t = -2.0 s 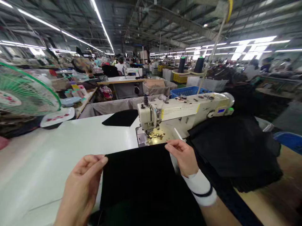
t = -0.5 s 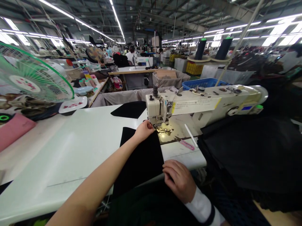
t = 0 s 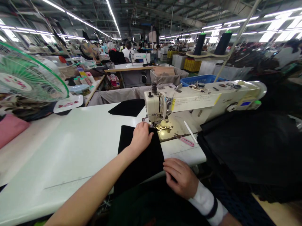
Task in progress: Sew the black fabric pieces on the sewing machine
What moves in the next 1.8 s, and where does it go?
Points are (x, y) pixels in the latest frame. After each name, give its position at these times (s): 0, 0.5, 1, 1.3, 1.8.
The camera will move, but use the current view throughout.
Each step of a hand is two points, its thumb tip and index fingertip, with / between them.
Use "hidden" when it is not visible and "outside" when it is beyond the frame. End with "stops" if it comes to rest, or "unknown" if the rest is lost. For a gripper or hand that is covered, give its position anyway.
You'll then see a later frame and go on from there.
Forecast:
black fabric piece: (141, 159) (136, 139) (135, 122) (134, 121) (122, 113)
left hand: (152, 133)/(152, 131) (156, 155)/(161, 153) (153, 136)/(156, 137) (152, 133)/(155, 129) (145, 123)/(143, 118)
right hand: (169, 173)/(161, 171) (163, 151)/(157, 151) (159, 135)/(155, 134) (163, 149)/(158, 145) (247, 178)/(242, 160)

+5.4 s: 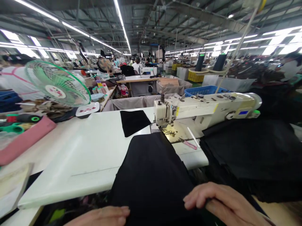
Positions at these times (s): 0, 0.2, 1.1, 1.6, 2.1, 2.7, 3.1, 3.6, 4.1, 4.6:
black fabric piece: (152, 182) (151, 172) (146, 158) (146, 161) (146, 162) (149, 162) (149, 162) (142, 162) (151, 159) (150, 154)
right hand: (204, 198)/(195, 206) (182, 167)/(179, 173) (165, 142)/(166, 140) (173, 143)/(173, 141) (174, 144)/(176, 141) (173, 139)/(174, 140) (173, 141)/(177, 140) (166, 175)/(163, 176) (177, 169)/(171, 169) (174, 166)/(169, 165)

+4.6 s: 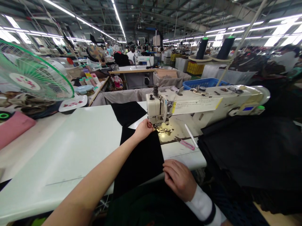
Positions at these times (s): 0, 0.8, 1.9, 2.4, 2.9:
black fabric piece: (140, 159) (137, 138) (131, 128) (128, 128) (120, 118)
left hand: (153, 129)/(151, 127) (154, 154)/(159, 148) (141, 137)/(143, 130) (137, 156)/(140, 140) (145, 138)/(149, 124)
right hand: (169, 172)/(162, 172) (162, 150)/(159, 151) (147, 145)/(146, 135) (175, 152)/(172, 149) (249, 182)/(245, 175)

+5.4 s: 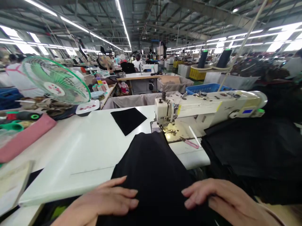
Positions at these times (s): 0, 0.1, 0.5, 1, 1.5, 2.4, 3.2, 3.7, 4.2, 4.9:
black fabric piece: (153, 177) (152, 170) (150, 153) (149, 154) (149, 160) (148, 160) (151, 162) (152, 160) (143, 160) (150, 155)
right hand: (205, 193)/(195, 202) (194, 188)/(186, 194) (168, 139)/(169, 142) (164, 138)/(166, 140) (174, 144)/(176, 141) (178, 143)/(180, 140) (177, 139)/(177, 140) (176, 138)/(179, 138) (166, 178)/(164, 179) (176, 166)/(170, 166)

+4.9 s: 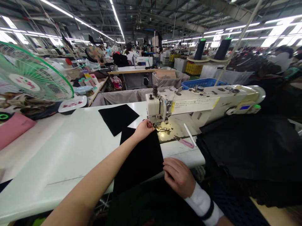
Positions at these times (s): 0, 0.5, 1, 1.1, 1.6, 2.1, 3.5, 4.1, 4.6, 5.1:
black fabric piece: (140, 159) (141, 159) (137, 139) (137, 134) (134, 122) (134, 119) (118, 123) stops
black fabric piece: hidden hidden hidden hidden hidden hidden (244, 144) (177, 170) (160, 171) (147, 172)
left hand: (153, 129)/(151, 127) (154, 138)/(155, 136) (153, 156)/(161, 152) (153, 152)/(160, 149) (152, 135)/(155, 133) (152, 130)/(153, 124) (242, 178)/(236, 151) (143, 146)/(145, 139) unknown
right hand: (168, 170)/(162, 171) (168, 173)/(160, 171) (162, 153)/(159, 154) (161, 149)/(160, 150) (158, 135)/(156, 135) (213, 160)/(203, 153) unknown

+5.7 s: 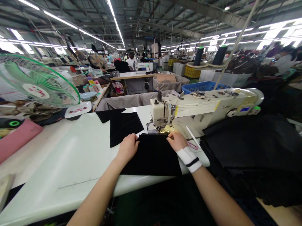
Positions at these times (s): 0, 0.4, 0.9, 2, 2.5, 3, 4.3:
black fabric piece: (152, 155) (150, 162) (151, 167) (152, 168) (148, 168) (134, 158) (147, 160)
left hand: (137, 141)/(138, 142) (132, 148)/(131, 145) (123, 151)/(124, 150) (122, 150)/(118, 152) (121, 150)/(112, 152) (118, 131)/(106, 134) (156, 132)/(155, 130)
right hand: (169, 139)/(169, 140) (167, 140)/(169, 140) (178, 146)/(180, 143) (181, 148)/(183, 145) (178, 147)/(179, 147) (174, 158)/(177, 153) (176, 172)/(169, 171)

